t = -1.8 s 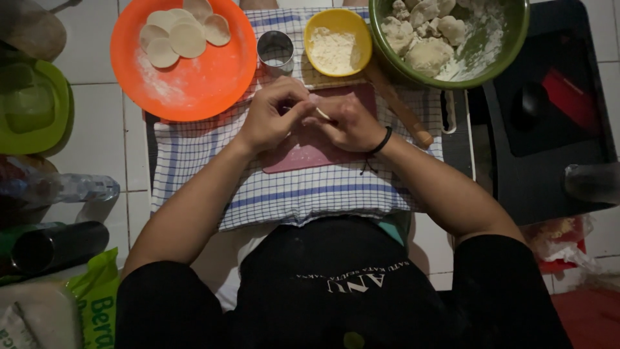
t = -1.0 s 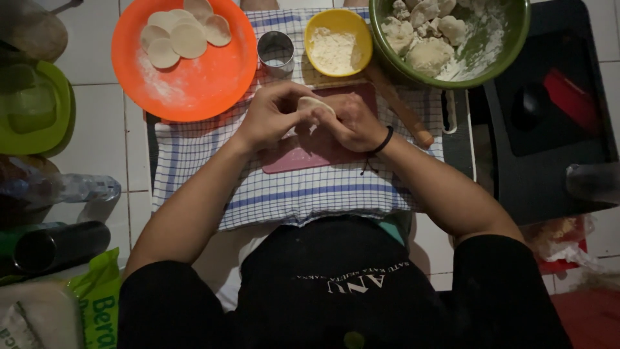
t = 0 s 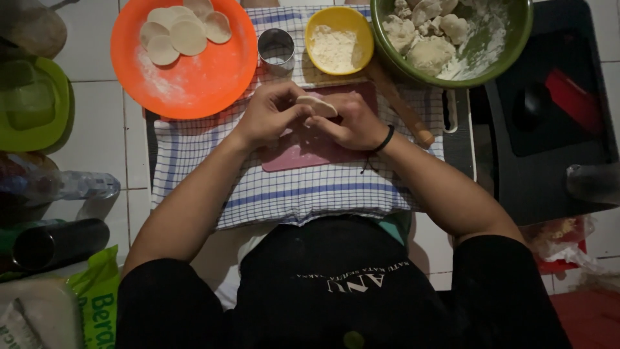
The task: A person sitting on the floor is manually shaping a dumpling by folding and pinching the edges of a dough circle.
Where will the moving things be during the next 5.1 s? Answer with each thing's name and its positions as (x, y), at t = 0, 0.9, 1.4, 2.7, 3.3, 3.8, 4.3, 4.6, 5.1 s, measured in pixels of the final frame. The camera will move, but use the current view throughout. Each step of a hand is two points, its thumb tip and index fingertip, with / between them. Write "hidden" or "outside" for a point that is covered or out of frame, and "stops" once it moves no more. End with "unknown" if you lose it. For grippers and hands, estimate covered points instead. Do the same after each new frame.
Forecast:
left hand: (309, 107)/(307, 104) (312, 107)/(309, 88) (308, 104)/(305, 91) (313, 99)/(310, 94) (311, 110)/(308, 106) (314, 104)/(312, 103) (316, 103)/(314, 85) (314, 102)/(308, 99) (319, 111)/(312, 104)
right hand: (309, 117)/(321, 125) (315, 109)/(309, 98) (316, 111)/(313, 117) (312, 111)/(328, 130) (312, 114)/(324, 130) (312, 113)/(331, 130) (312, 115)/(321, 125) (310, 115)/(319, 125) (310, 120)/(327, 127)

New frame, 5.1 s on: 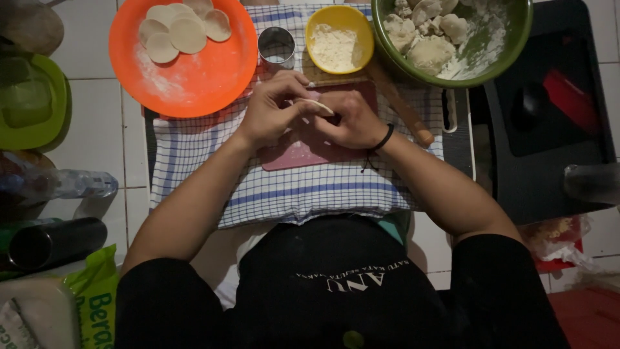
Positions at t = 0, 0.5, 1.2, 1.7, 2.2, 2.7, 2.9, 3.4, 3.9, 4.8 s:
small dough circle: (316, 105) (321, 104) (315, 110) (310, 115) (307, 117) (303, 106) (306, 106) (306, 109) (306, 107) (306, 95)
left hand: (318, 109)/(310, 102) (315, 101)/(312, 101) (318, 104)/(315, 106) (318, 106)/(316, 104) (315, 101)/(313, 102) (301, 83)/(303, 84) (315, 91)/(317, 77) (315, 94)/(314, 89) (317, 101)/(316, 89) (319, 104)/(316, 99)
right hand: (309, 117)/(326, 125) (309, 115)/(321, 124) (312, 114)/(315, 124) (309, 119)/(317, 127) (313, 110)/(321, 125) (305, 121)/(311, 121) (309, 116)/(314, 123) (310, 115)/(315, 121) (307, 113)/(315, 119) (315, 112)/(325, 119)

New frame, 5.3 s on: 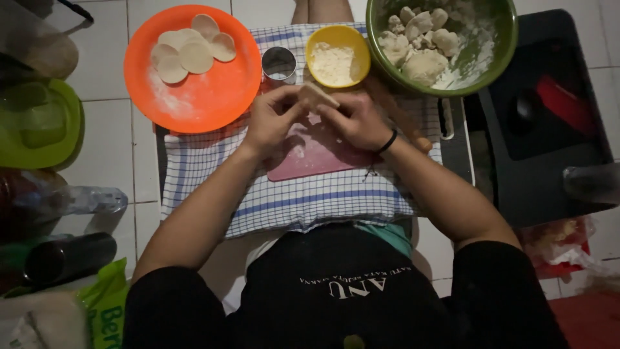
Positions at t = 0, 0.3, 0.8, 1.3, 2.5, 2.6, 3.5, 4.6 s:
small dough circle: (317, 96) (319, 100) (313, 107) (322, 103) (318, 111) stops
left hand: (313, 103)/(311, 93) (312, 99)/(309, 99) (309, 95)/(311, 92) (321, 123)/(320, 98) (311, 106)/(316, 98) (312, 104)/(317, 96) (313, 116)/(312, 98) (317, 114)/(319, 106)
right hand: (321, 110)/(326, 121) (320, 113)/(328, 126) (314, 125)/(314, 93) (320, 111)/(321, 99) (326, 102)/(323, 118) (322, 106)/(322, 119) (320, 113)/(327, 129) (312, 125)/(317, 131)

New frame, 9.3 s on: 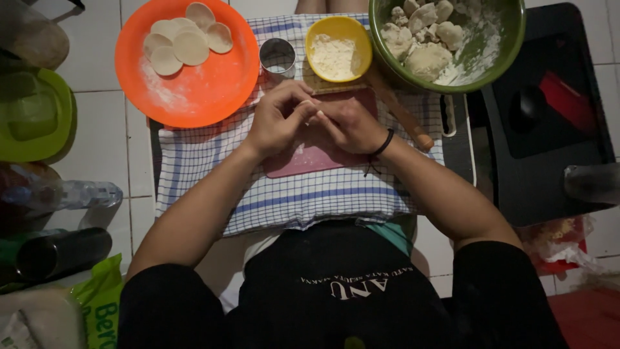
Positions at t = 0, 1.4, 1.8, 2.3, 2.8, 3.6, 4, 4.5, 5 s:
left hand: (317, 106)/(316, 107) (323, 114)/(320, 106) (320, 107)/(316, 99) (319, 105)/(316, 109) (320, 113)/(317, 111) (315, 105)/(315, 105) (322, 111)/(320, 102) (321, 111)/(321, 94) (319, 104)/(319, 103)
right hand: (318, 116)/(310, 119) (314, 120)/(321, 130) (311, 118)/(321, 127) (315, 118)/(330, 131) (313, 121)/(321, 123) (312, 122)/(314, 120) (318, 113)/(330, 124) (315, 119)/(328, 128) (310, 127)/(325, 128)

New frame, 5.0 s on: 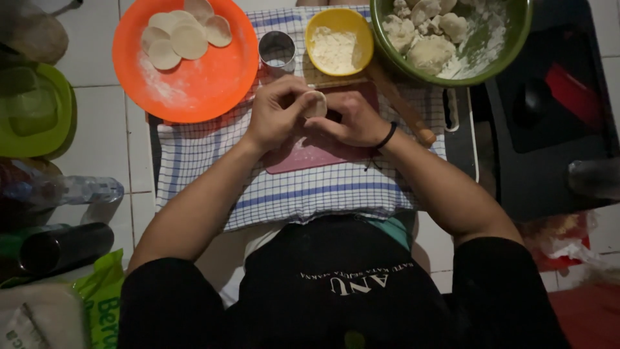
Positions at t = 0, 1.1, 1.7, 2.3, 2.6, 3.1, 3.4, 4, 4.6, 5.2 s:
small dough circle: (316, 105) (314, 93) (316, 94) (319, 106) (320, 106) (321, 109) (326, 95) (322, 102) (317, 101) (319, 111)
left hand: (318, 97)/(318, 96) (319, 97)/(316, 70) (314, 94)/(315, 103) (324, 108)/(318, 122) (327, 117)/(317, 126) (330, 122)/(319, 126) (320, 101)/(319, 106) (321, 102)/(321, 102) (318, 93)/(317, 98) (319, 103)/(318, 107)
right hand: (309, 121)/(324, 122) (312, 109)/(330, 120) (321, 100)/(332, 122) (326, 98)/(336, 119) (326, 98)/(332, 117) (326, 98)/(335, 124) (329, 91)/(339, 118) (320, 111)/(336, 124) (312, 112)/(329, 124) (313, 114)/(327, 130)

